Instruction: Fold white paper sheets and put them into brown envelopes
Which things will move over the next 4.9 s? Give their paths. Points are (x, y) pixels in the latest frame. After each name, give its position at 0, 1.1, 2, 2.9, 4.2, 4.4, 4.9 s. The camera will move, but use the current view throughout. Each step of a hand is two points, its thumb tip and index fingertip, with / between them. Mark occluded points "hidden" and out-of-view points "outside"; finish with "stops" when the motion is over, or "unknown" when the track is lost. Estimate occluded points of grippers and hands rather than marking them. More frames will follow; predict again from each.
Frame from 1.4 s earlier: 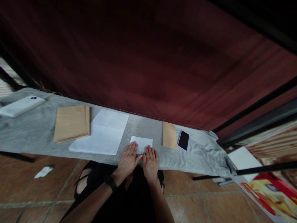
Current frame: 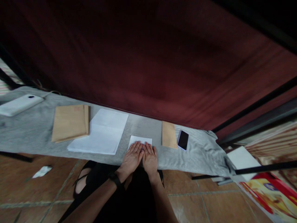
folded white paper: (140, 142) (141, 146) (140, 145) (140, 147) (150, 144) (147, 146) (147, 148)
left hand: (143, 153)/(143, 145) (139, 148)/(138, 141) (136, 147)/(134, 139) (134, 146)/(135, 141) unknown
right hand: (145, 153)/(142, 145) (148, 149)/(149, 143) (147, 146)/(149, 140) (147, 146)/(149, 140) (153, 149)/(153, 146) (155, 150)/(156, 147) (153, 152)/(153, 151)

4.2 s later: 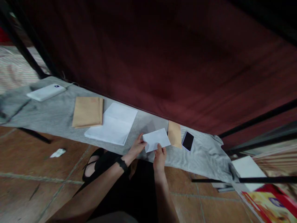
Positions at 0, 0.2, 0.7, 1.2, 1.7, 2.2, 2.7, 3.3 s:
folded white paper: (156, 140) (153, 141) (152, 144) stops
brown envelope: (86, 111) (86, 111) (86, 111) (86, 111) (85, 111) (97, 122) (111, 135) (125, 145)
right hand: (159, 145)/(159, 142) (161, 146)/(162, 144) (158, 148)/(158, 147) (158, 149)/(158, 148) (157, 149)/(158, 148) (157, 149)/(159, 146) (145, 147)/(149, 141) (141, 153)/(140, 153)

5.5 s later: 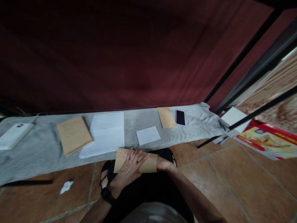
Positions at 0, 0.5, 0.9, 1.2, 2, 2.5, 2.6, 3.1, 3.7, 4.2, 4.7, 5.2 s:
folded white paper: (148, 135) (148, 135) (148, 135) (148, 135) (147, 134) (152, 132) (149, 136) (149, 140) (147, 141) stops
brown envelope: (136, 162) (136, 162) (136, 162) (128, 159) (119, 154) (120, 154) (120, 154) (119, 155) (119, 155) (123, 154) (127, 153) (128, 152)
left hand: (139, 170)/(148, 155) (136, 171)/(147, 155) (135, 169)/(145, 154) (132, 165)/(133, 145) (125, 160)/(122, 141) (126, 160)/(122, 141) (126, 160)/(122, 142) (126, 160)/(123, 142) (126, 161)/(124, 142) (129, 161)/(127, 142) (131, 160)/(130, 141) (133, 160)/(132, 141)

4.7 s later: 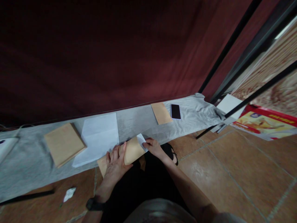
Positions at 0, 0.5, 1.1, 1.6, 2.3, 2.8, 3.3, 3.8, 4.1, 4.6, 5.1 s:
brown envelope: (122, 155) (123, 155) (123, 155) (123, 153) (124, 152) (130, 131) (138, 123) (137, 125) (135, 126) stops
left hand: (128, 162)/(124, 144) (130, 162)/(126, 143) (128, 162)/(127, 143) (128, 160)/(125, 142) (130, 160)/(127, 142) (130, 148)/(119, 135) (142, 137)/(140, 135) (136, 137)/(134, 134) (134, 140)/(131, 135) (140, 121)/(138, 115) (141, 125)/(142, 120)
right hand: (144, 144)/(142, 148) (142, 146)/(142, 151) (142, 143)/(141, 147) (142, 143)/(141, 144) (144, 143)/(145, 140) (148, 137)/(149, 137) (145, 137)/(148, 135) (151, 135)/(150, 132) (145, 141)/(140, 138) stops

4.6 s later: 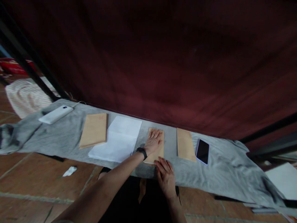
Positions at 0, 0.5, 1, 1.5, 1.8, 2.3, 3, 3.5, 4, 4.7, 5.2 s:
left hand: (161, 142)/(163, 134) (161, 146)/(164, 141) (159, 157)/(163, 151) (150, 169)/(155, 162) (149, 168)/(153, 163) (148, 164)/(150, 162) (147, 161)/(148, 162) (147, 162)/(149, 162) (150, 176)/(155, 164) (155, 177)/(157, 163) (151, 177)/(150, 162)
right hand: (159, 169)/(155, 161) (158, 169)/(154, 162) (158, 170)/(155, 162) (159, 169)/(156, 162) (159, 168)/(157, 163) (161, 165)/(158, 163) (161, 165)/(159, 160) (151, 172)/(151, 162) (154, 173)/(154, 162) (161, 174)/(161, 164) (162, 174)/(161, 164)

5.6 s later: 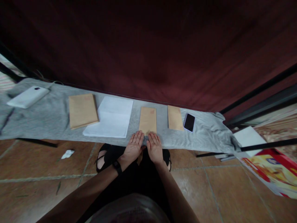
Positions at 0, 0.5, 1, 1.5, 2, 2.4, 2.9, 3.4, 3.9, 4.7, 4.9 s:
left hand: (143, 146)/(144, 135) (143, 146)/(144, 135) (146, 146)/(144, 135) (149, 145)/(152, 135) (144, 145)/(149, 135) (144, 146)/(149, 134) (143, 146)/(148, 135) (141, 141)/(142, 135) (142, 132)/(139, 128) (143, 132)/(140, 134) (143, 133)/(139, 134)
right hand: (148, 142)/(148, 135) (149, 142)/(149, 134) (155, 142)/(155, 134) (154, 141)/(155, 134) (153, 141)/(154, 134) (149, 142)/(149, 134) (151, 142)/(151, 135) unknown

